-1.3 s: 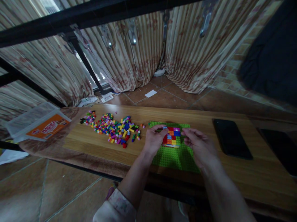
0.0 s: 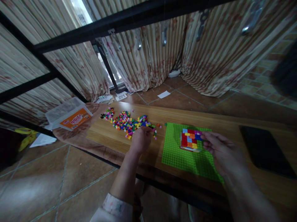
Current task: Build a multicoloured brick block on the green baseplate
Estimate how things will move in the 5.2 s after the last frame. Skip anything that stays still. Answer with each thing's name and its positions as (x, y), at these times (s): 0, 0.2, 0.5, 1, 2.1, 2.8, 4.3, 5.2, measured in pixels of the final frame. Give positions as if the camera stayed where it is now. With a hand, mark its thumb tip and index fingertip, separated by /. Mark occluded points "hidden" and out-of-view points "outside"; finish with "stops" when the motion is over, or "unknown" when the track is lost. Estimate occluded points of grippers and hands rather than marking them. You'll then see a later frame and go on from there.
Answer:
left hand: (150, 133)/(154, 132) (145, 133)/(148, 130) (142, 132)/(145, 128) (148, 129)/(149, 130) (185, 135)/(190, 137) (182, 130)/(178, 125) (154, 125)/(154, 123) (143, 138)/(143, 138)
right hand: (203, 133)/(204, 134) (204, 133)/(204, 134) (205, 133)/(205, 134) (206, 132)/(206, 133) (210, 132)/(209, 134) (208, 132)/(206, 134) (205, 133)/(205, 135) (203, 134)/(204, 135)

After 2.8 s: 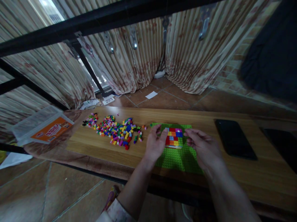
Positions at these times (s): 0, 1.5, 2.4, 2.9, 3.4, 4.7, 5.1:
small red brick: hidden hidden hidden (139, 134) (151, 135) (167, 134) (168, 135)
left hand: (165, 129)/(162, 126) (137, 128)/(138, 126) (129, 142)/(129, 143) (141, 136)/(140, 137) (154, 138)/(153, 135) (164, 135)/(169, 134) (163, 134)/(168, 130)

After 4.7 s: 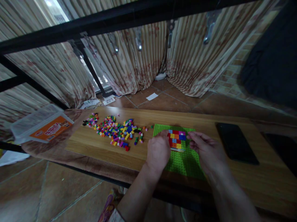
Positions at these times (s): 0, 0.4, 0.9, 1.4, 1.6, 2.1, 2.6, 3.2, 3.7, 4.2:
left hand: (166, 137)/(170, 136) (165, 136)/(170, 132) (168, 130)/(171, 132) (170, 131)/(170, 131) (168, 130)/(169, 131) (132, 124)/(135, 126) (109, 128)/(112, 128) (94, 131)/(98, 129) (79, 134)/(85, 132) (79, 135)/(85, 132)
right hand: (188, 132)/(189, 134) (190, 132)/(190, 133) (190, 132)/(190, 134) (185, 133)/(185, 134) (186, 133)/(185, 134) (191, 131)/(192, 132) (190, 130)/(191, 131) (136, 144)/(134, 142) (129, 140)/(127, 136) (126, 141)/(126, 141)

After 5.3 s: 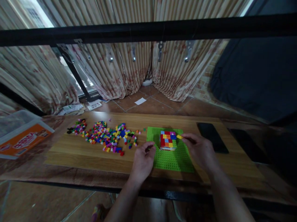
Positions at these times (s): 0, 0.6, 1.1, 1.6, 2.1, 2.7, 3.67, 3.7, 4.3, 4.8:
long yellow brick: (180, 137) (173, 140) (172, 139) (176, 139) (172, 139) stops
left hand: (155, 147)/(157, 144) (162, 148)/(163, 143) (168, 151)/(168, 138) (167, 153)/(169, 138) (169, 150)/(169, 138) (169, 152)/(169, 138) (117, 137)/(120, 135) (115, 137)/(117, 134) (117, 137)/(119, 133) (122, 138)/(123, 135)
right hand: (183, 138)/(180, 138) (177, 140)/(173, 141) (175, 139)/(172, 140) (178, 134)/(177, 138) (174, 136)/(173, 137) (172, 136)/(173, 137) (178, 135)/(178, 136) (178, 135)/(178, 136) stops

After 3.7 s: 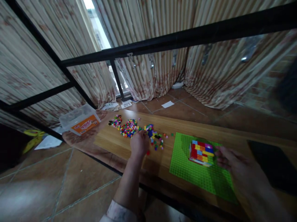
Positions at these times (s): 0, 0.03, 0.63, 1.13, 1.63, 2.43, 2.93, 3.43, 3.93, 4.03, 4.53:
long yellow brick: hidden hidden hidden hidden (164, 136) (173, 153) (168, 146) (177, 151) (208, 156) stops
left hand: (146, 136)/(148, 134) (144, 135)/(146, 133) (146, 135)/(148, 132) (150, 137)/(151, 135) (166, 139)/(165, 140) (173, 150)/(172, 152) (167, 149)/(168, 147) (178, 153)/(180, 152) (196, 157)/(200, 151) (197, 157)/(201, 152) (204, 164)/(204, 153)
right hand: (218, 149)/(217, 150) (218, 149)/(217, 150) (218, 152)/(219, 151) (218, 152)/(219, 151) (232, 149)/(235, 146) (176, 151)/(172, 147) (170, 152)/(169, 144) (181, 153)/(177, 149) (214, 158)/(210, 155) stops

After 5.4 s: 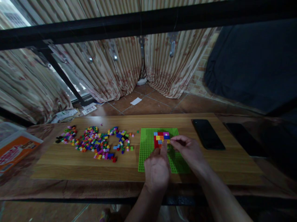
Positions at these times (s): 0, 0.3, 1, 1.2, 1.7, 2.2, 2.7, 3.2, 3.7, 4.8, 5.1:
dark blue brick: hidden hidden hidden hidden hidden hidden (119, 136) (138, 138) (157, 141) stops
left hand: (164, 155)/(165, 140) (163, 156)/(165, 141) (142, 148)/(143, 140) (120, 143)/(122, 140) (121, 143)/(123, 139) (118, 140)/(119, 135) (120, 138)/(118, 135) (139, 138)/(138, 135) (160, 142)/(156, 138) (153, 144)/(154, 138) (154, 139)/(156, 138)

